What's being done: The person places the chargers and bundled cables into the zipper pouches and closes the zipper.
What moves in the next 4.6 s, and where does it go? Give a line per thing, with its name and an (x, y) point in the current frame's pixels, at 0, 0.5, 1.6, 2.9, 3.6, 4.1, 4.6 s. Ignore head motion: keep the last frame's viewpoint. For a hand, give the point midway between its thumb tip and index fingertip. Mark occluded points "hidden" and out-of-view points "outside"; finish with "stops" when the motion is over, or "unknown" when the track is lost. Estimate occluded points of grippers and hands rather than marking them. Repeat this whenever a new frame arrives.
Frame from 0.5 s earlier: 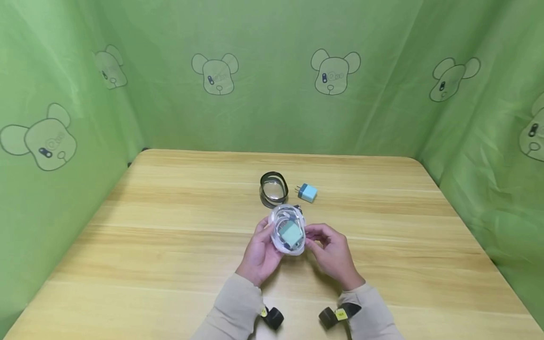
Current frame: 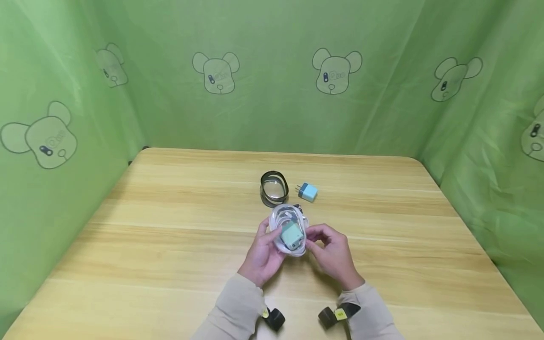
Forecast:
mint green charger: (292, 235) (290, 234) (283, 228) (283, 226) stops
right hand: (318, 237) (319, 239) (316, 238) (313, 240) (306, 247) (309, 246) (307, 242)

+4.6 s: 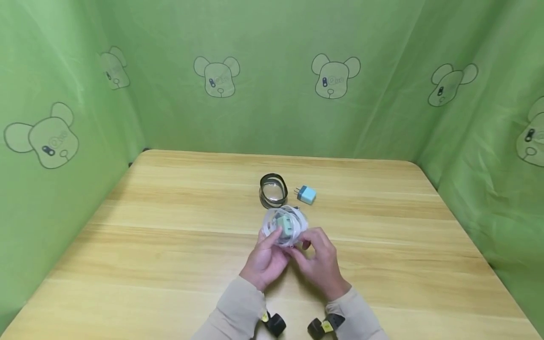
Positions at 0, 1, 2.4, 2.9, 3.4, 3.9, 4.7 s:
right hand: (306, 243) (307, 243) (315, 238) (319, 236) (316, 238) (308, 243) (301, 246)

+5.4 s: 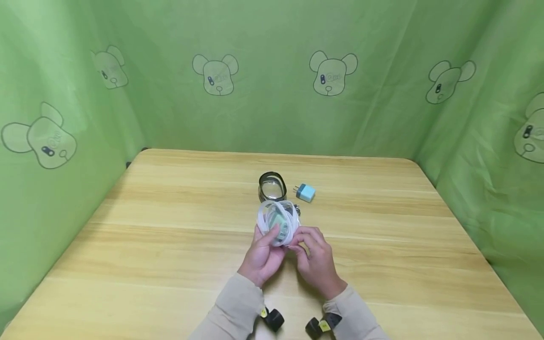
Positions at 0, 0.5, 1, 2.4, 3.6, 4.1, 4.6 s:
clear zipper pouch with white trim: (278, 224) (279, 224) (279, 224) (283, 226) (288, 229) stops
mint green charger: (278, 227) (278, 227) (279, 227) (283, 229) (288, 232) stops
right hand: (304, 242) (308, 240) (310, 239) (317, 237) (325, 233) stops

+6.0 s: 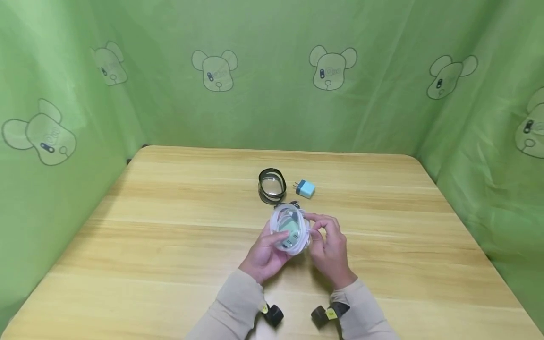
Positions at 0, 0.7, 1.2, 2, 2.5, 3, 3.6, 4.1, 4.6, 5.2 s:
left hand: (300, 220) (293, 216) (293, 212) (295, 216) (297, 218) (299, 219) (301, 222) (302, 223) (305, 225) (307, 228)
right hand: (323, 226) (318, 232) (315, 231) (314, 231) (316, 230) (320, 229) (328, 227) (331, 226) (335, 225) (339, 223)

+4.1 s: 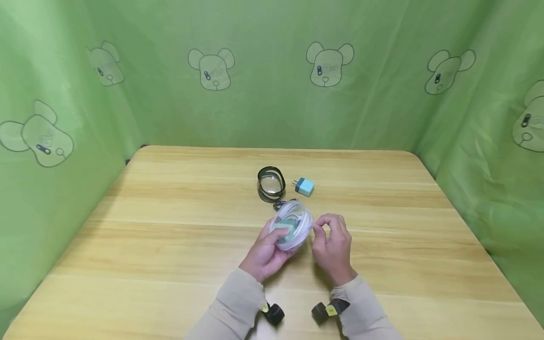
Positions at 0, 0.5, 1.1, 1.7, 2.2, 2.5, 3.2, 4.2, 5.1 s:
clear zipper pouch with white trim: (292, 226) (294, 228) (297, 232) (296, 231) (293, 222) (289, 218) stops
mint green charger: (285, 228) (287, 231) (289, 235) (289, 231) (284, 221) (282, 214) stops
left hand: (300, 220) (303, 222) (306, 225) (301, 221) (293, 216) stops
right hand: (329, 222) (333, 221) (338, 220) (338, 219) (332, 221) (321, 227) (310, 232) (318, 227) (320, 225)

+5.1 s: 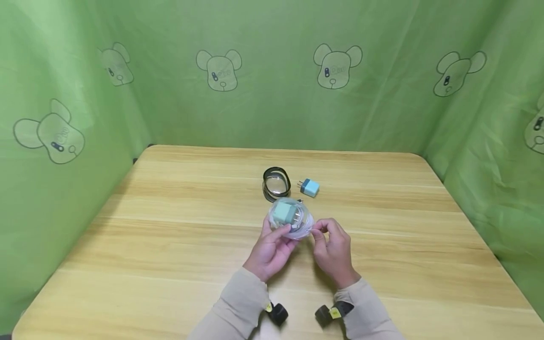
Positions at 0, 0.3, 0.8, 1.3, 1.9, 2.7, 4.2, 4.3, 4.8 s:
right hand: (326, 227) (329, 226) (331, 225) (333, 225) (334, 224) (337, 223) (330, 223) (329, 224) (321, 226)

